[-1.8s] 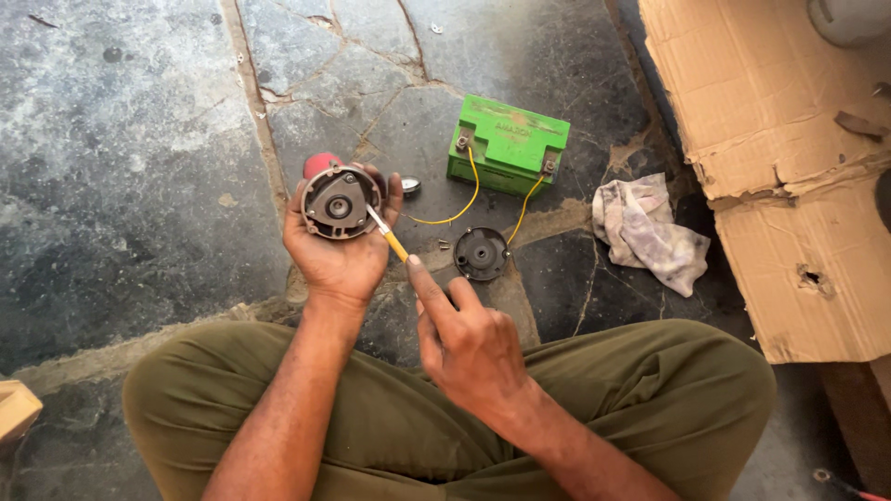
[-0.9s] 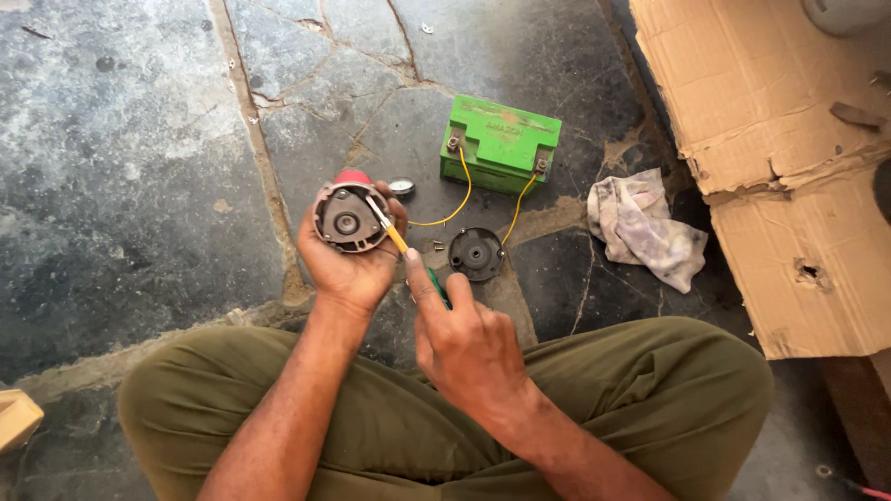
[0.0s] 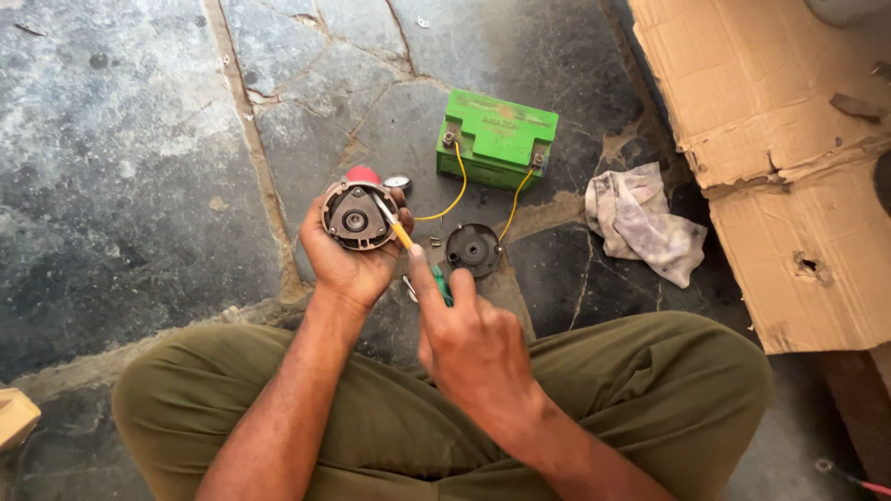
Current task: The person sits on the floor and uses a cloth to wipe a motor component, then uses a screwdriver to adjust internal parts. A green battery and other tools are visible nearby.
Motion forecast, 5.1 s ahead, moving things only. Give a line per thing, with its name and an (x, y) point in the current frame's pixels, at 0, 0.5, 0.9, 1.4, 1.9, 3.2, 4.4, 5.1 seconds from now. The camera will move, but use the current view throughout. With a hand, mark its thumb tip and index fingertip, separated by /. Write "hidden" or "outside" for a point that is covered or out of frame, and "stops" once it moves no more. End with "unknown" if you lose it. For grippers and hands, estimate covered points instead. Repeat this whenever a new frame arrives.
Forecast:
red cylindrical motor with open metal end: (359, 213) (356, 215) (362, 216) (360, 219) (363, 214) (397, 232) stops
green-handled screwdriver with yellow shaft: (432, 267) (433, 269) (430, 268) (433, 271) (444, 268) (465, 283) (473, 263) (482, 254)
left hand: (328, 192)/(371, 183) (327, 193)/(373, 178) (331, 194)/(377, 181) (330, 196)/(369, 183) (333, 194)/(368, 186) (370, 199)/(395, 205) (373, 210)/(413, 207) (369, 208)/(409, 205)
right hand: (432, 317)/(419, 252) (437, 317)/(415, 253) (436, 321)/(416, 256) (439, 316)/(416, 258) (441, 309)/(429, 256) (418, 266)/(422, 258) (421, 259)/(426, 253) (423, 257)/(425, 251)

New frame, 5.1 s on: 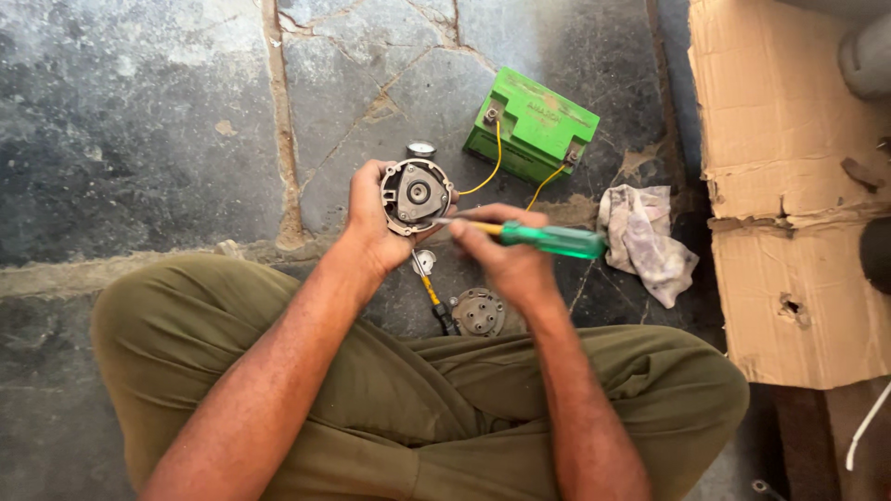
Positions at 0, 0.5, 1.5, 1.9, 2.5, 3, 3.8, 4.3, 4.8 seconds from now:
red cylindrical motor with open metal end: (416, 195) (415, 192) (412, 181) (409, 181) (415, 181) (419, 180) (402, 153) (408, 151) (402, 175)
green-handled screwdriver with yellow shaft: (514, 234) (504, 239) (485, 257) (474, 269) (492, 256) (493, 256) (562, 191) (469, 225) (512, 210)
left hand: (392, 167)/(435, 171) (389, 164)/(428, 166) (381, 155)/(424, 158) (380, 154)/(421, 155) (385, 151)/(429, 160) (388, 145)/(431, 155) (410, 152)/(394, 125) (418, 157)/(401, 123) (383, 143)/(414, 145)
right hand: (453, 227)/(452, 221) (455, 219)/(465, 217) (447, 230)/(447, 207) (444, 234)/(441, 209) (450, 228)/(445, 206) (456, 228)/(453, 214) (549, 204)/(535, 187) (456, 230)/(476, 224) (492, 207)/(499, 204)

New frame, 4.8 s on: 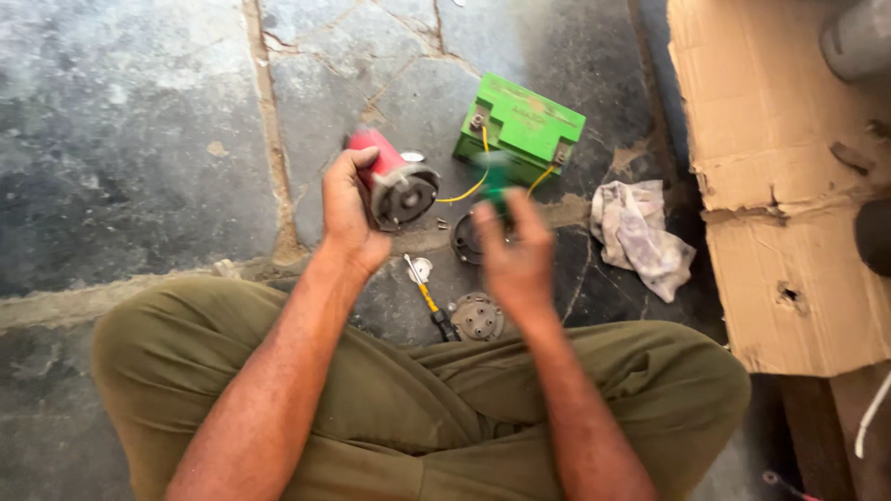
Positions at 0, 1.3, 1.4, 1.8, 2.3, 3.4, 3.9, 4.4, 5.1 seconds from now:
red cylindrical motor with open metal end: (393, 182) (382, 183) (382, 182) (381, 181) (382, 182) (370, 184) stops
green-handled screwdriver with yellow shaft: (501, 212) (480, 255) (470, 248) (468, 247) (468, 252) (422, 271) (423, 264) (423, 266) (415, 279)
left hand: (372, 153)/(403, 153) (355, 151)/(390, 148) (357, 149)/(390, 147) (354, 151)/(392, 147) (354, 152)/(390, 148) (340, 162)/(377, 148) stops
right hand: (482, 210)/(489, 206) (461, 245)/(457, 230) (462, 244)/(461, 226) (457, 245)/(459, 226) (455, 242)/(461, 228) (420, 284)/(418, 247) (421, 286)/(420, 255) (424, 286)/(419, 256) (409, 289)/(413, 253)

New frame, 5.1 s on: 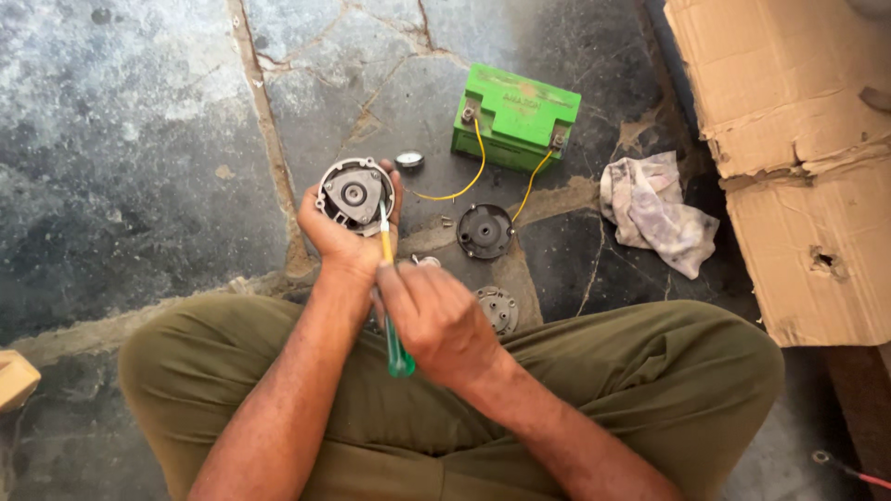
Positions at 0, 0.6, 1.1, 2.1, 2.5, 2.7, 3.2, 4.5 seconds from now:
red cylindrical motor with open metal end: (356, 195) (357, 192) (356, 193) (383, 197) stops
green-handled screwdriver with yellow shaft: (391, 285) (396, 275) (393, 276) (500, 193) (493, 188) (493, 188) (474, 202) (484, 204)
left hand: (323, 179)/(359, 159) (324, 183)/(359, 161) (324, 182)/(357, 162) (359, 174)/(394, 163) (367, 176)/(405, 173) (367, 176)/(404, 174) (364, 176)/(401, 172) (361, 176)/(397, 168)
right hand: (388, 295)/(387, 261) (387, 295)/(389, 260) (387, 296)/(388, 259) (474, 195)/(475, 181) (468, 192)/(483, 156) (461, 199)/(483, 160) (446, 213)/(473, 178) (452, 206)/(483, 184)

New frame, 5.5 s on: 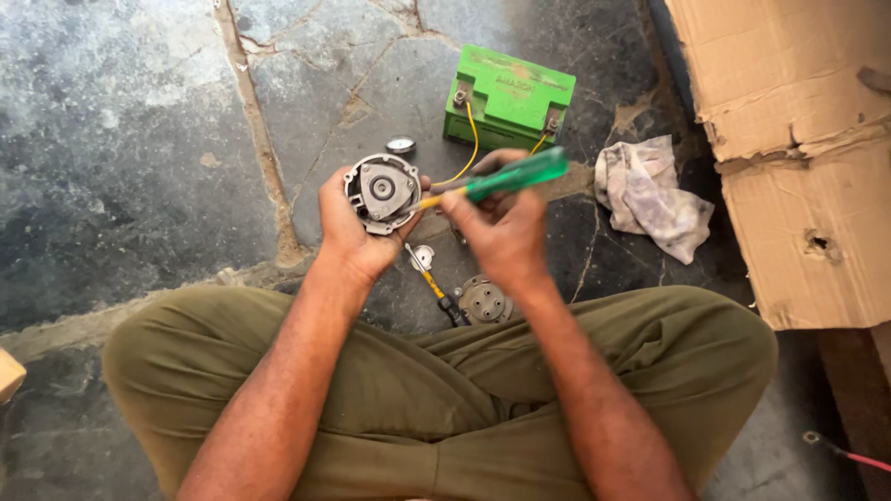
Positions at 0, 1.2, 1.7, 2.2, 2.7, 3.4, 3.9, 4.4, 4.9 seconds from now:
red cylindrical motor with open metal end: (383, 192) (393, 181) (381, 175) (383, 179) (378, 173) (377, 175) (379, 173) (390, 181) (395, 184)
green-handled screwdriver with yellow shaft: (480, 188) (449, 251) (494, 234) (467, 248) (463, 253) (482, 241) (476, 243) (466, 242) (462, 248)
left hand: (359, 167)/(397, 160) (362, 154)/(394, 151) (395, 144)/(390, 157) (391, 148)/(387, 162) (394, 150)/(366, 158) (386, 147)/(379, 154) (392, 148)/(374, 153) (396, 151)/(398, 165) (401, 155)/(404, 170)
right hand: (446, 198)/(477, 170) (424, 242)/(435, 226) (459, 217)/(490, 210) (437, 231)/(464, 226) (436, 228)/(460, 226) (451, 219)/(475, 214) (442, 225)/(464, 221) (438, 226)/(457, 221) (436, 228)/(452, 221)

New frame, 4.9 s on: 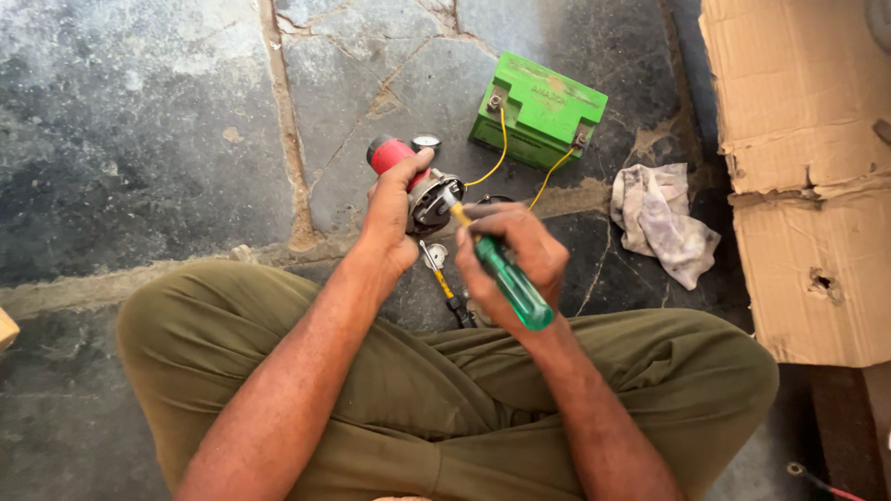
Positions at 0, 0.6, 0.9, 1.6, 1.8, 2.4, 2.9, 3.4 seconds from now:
green-handled screwdriver with yellow shaft: (490, 252) (489, 254) (486, 254) (524, 241) (534, 240) (512, 253) (479, 262) (478, 258)
left hand: (426, 154)/(426, 169) (425, 154)/(422, 168) (425, 154)/(424, 169) (415, 150)/(430, 161) (391, 141)/(415, 142) (374, 141)/(406, 139) (375, 142)/(393, 150) (360, 137)/(405, 151)
right hand: (465, 230)/(482, 224) (464, 236)/(476, 228) (462, 235)/(473, 224) (487, 220)/(498, 214) (503, 215)/(518, 210) (479, 227)/(494, 216) (455, 245)/(461, 233) (453, 240)/(461, 231)

